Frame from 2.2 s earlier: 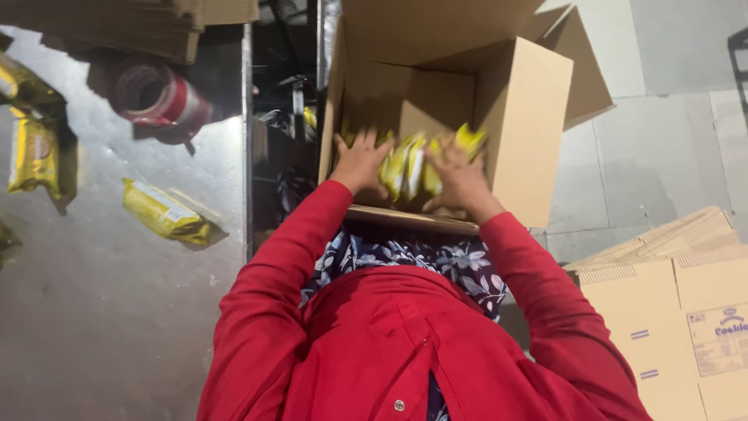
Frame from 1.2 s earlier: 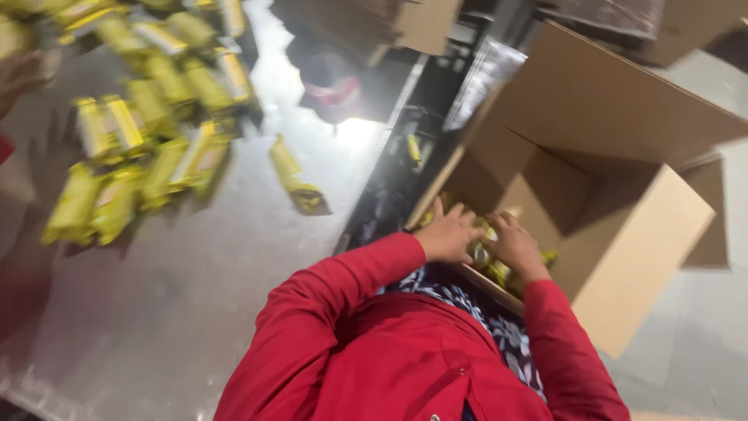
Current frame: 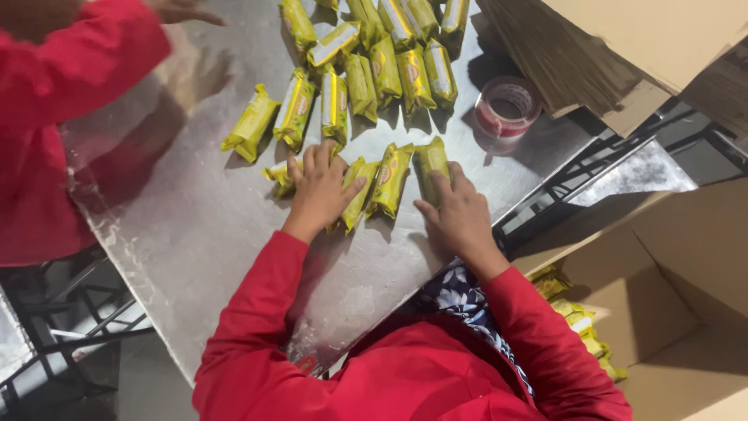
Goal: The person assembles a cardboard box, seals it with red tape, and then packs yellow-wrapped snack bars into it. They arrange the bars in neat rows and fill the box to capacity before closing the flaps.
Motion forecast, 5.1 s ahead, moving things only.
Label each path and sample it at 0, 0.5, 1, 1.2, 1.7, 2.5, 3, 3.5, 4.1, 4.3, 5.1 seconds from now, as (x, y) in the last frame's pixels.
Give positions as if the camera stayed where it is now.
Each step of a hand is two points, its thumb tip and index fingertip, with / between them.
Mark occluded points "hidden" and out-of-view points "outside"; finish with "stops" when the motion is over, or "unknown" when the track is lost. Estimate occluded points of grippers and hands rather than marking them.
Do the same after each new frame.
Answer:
row of yellow snack bars: (372, 185) (381, 189) (394, 189) (392, 188) (374, 194) (379, 197) (383, 195) (552, 219) (642, 291) (633, 290) (618, 291)
left hand: (364, 180)/(344, 164) (374, 192)/(368, 162) (307, 111)/(293, 84) (299, 128)/(294, 95) (358, 204)/(336, 165) (354, 258)/(357, 172) (357, 238)/(356, 168) (488, 232)/(534, 183) (595, 286)/(653, 262) (584, 290)/(628, 261) (587, 296)/(622, 264)
right hand: (416, 203)/(433, 169) (406, 209)/(408, 173) (406, 212)/(415, 173) (405, 213)/(416, 170) (403, 215)/(420, 169) (413, 244)/(395, 166) (413, 223)/(406, 169) (565, 250)/(590, 211) (621, 323)/(675, 295) (603, 324)/(652, 295) (593, 299)/(644, 296)

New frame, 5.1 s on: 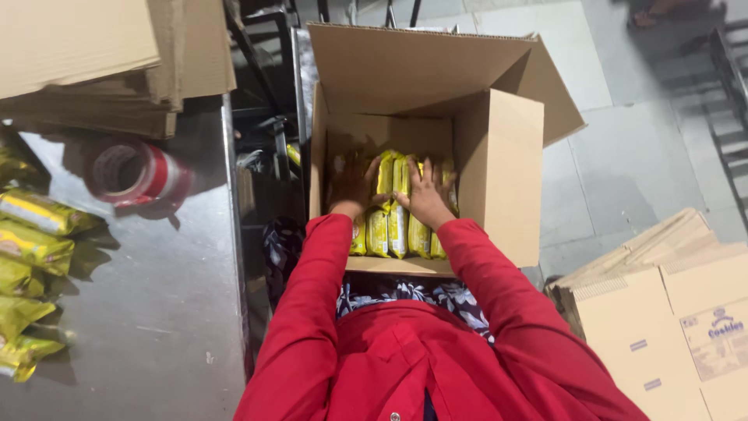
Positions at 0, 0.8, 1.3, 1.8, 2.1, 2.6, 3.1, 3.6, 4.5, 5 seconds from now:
row of yellow snack bars: (393, 178) (402, 171) (408, 170) (391, 193) stops
row of yellow snack bars: hidden (16, 224) (64, 261) (119, 341) (123, 336) (153, 295) (140, 301) (123, 333) (110, 358) (119, 360)
left hand: (387, 199)/(378, 155) (83, 155)/outside (106, 216)/(62, 204) (174, 332)/(127, 305) (148, 331)/(122, 303) (62, 352)/(29, 332) (114, 287)/(72, 261) (155, 347)/(107, 327) (69, 391)/(49, 380) (135, 406)/(59, 377)
right hand: (394, 194)/(412, 158) (404, 187)/(425, 152) (405, 188)/(426, 151) (166, 343)/(142, 309) (173, 341)/(137, 308) (177, 345)/(148, 310) (172, 370)/(134, 321) (176, 359)/(133, 318) (162, 333)/(135, 312) (189, 340)/(131, 294)

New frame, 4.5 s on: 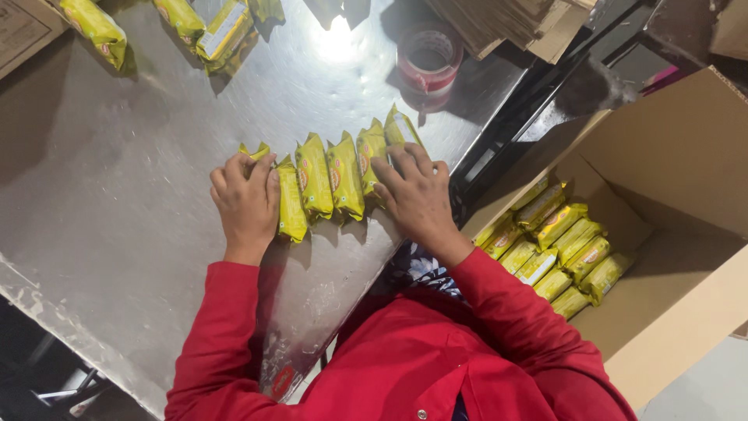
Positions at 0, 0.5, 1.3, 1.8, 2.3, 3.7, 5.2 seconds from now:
row of yellow snack bars: (330, 175) (327, 182) (331, 178) (374, 174) (643, 164) (598, 181) (612, 187)
left hand: (277, 175)/(273, 156) (297, 222)/(275, 160) (321, 229)/(299, 146) (346, 214)/(340, 143) (580, 153)/(652, 123) (580, 193)/(595, 159) outside
right hand: (374, 188)/(373, 158) (379, 209)/(366, 143) (365, 221)/(344, 140) (407, 207)/(402, 144) (613, 205)/(679, 173) (594, 189)/(627, 179) (556, 241)/(564, 229)

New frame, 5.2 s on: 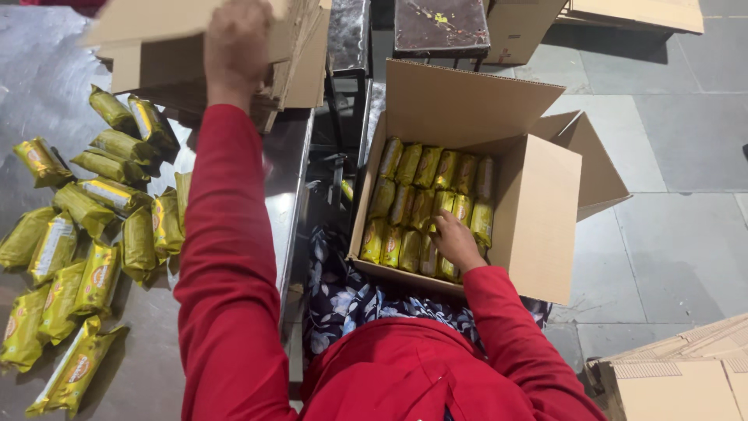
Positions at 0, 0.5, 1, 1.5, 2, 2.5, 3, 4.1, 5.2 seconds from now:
flat cardboard divider sheet: (187, 21) (415, 152) (468, 212) (483, 214) (464, 201) (450, 204) (465, 204) (438, 207) (415, 218)
row of yellow snack bars: (152, 234) (152, 234) (152, 234) (152, 234) (152, 234) (152, 234) (152, 234) (152, 234) (171, 244)
left hand: (260, 18)/(261, 20) (456, 276)/(472, 261) (513, 360)/(517, 344) (482, 360)/(481, 340) (468, 318)/(463, 290) (432, 246)/(441, 208) (439, 253)/(448, 214) (407, 260)/(424, 230) (166, 273)/(145, 258)
right hand: (431, 234)/(431, 221) (510, 205)/(486, 185) (516, 238)/(547, 207) (512, 226)/(517, 199) (487, 220)/(470, 196) (482, 232)/(481, 183) (524, 201)/(544, 168) (458, 238)/(451, 183) (183, 246)/(154, 224)

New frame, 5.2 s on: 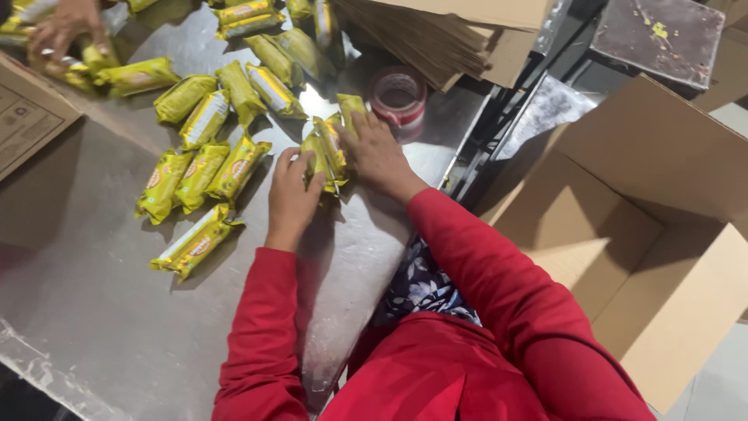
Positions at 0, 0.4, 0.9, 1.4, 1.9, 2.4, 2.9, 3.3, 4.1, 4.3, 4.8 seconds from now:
row of yellow snack bars: (330, 150) (327, 161) (316, 184) (337, 199) (327, 206) (329, 203) (330, 205) (333, 208) (598, 235) (573, 257) (559, 269)
left hand: (322, 175)/(312, 152) (281, 163)/(270, 144) (306, 189)/(285, 164) (304, 218)/(286, 188) (299, 225)/(284, 195) (323, 265)/(297, 191) (318, 261)/(295, 183) (316, 251)/(300, 188) (548, 248)/(590, 199) (512, 270)/(568, 230) (511, 279)/(545, 242)
right hand: (344, 157)/(333, 125) (316, 213)/(303, 169) (332, 228)/(316, 179) (351, 236)/(343, 194) (347, 240)/(334, 196) (362, 229)/(338, 170) (371, 231)/(337, 164) (371, 232)/(343, 170) (586, 280)/(632, 231) (561, 297)/(587, 246) (552, 294)/(568, 258)

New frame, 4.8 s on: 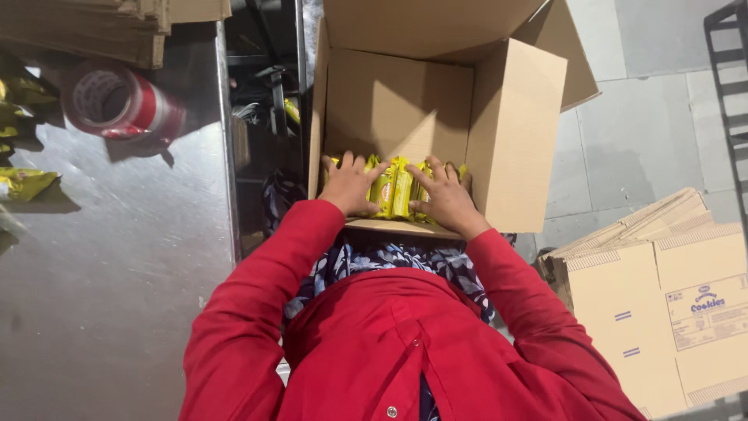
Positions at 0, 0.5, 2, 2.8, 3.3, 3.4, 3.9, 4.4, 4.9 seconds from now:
row of yellow snack bars: (397, 188) (393, 191) (318, 238) stops
row of yellow snack bars: hidden hidden (130, 247) (138, 231) (154, 233) (152, 237) (129, 258) (133, 266) (115, 282)
left hand: (374, 215)/(386, 164) (312, 155)/(311, 118) (119, 242)/(89, 219) (94, 241)/(73, 211) (13, 238)/outside (60, 265)/(19, 253) (114, 295)/(88, 280) (26, 337)/outside (131, 346)/(46, 289)
right hand: (412, 209)/(409, 168) (394, 204)/(386, 180) (175, 243)/(161, 226) (168, 311)/(122, 253) (175, 290)/(127, 257) (177, 294)/(128, 254) (179, 300)/(130, 255) (177, 299)/(130, 254) (185, 292)/(101, 245)

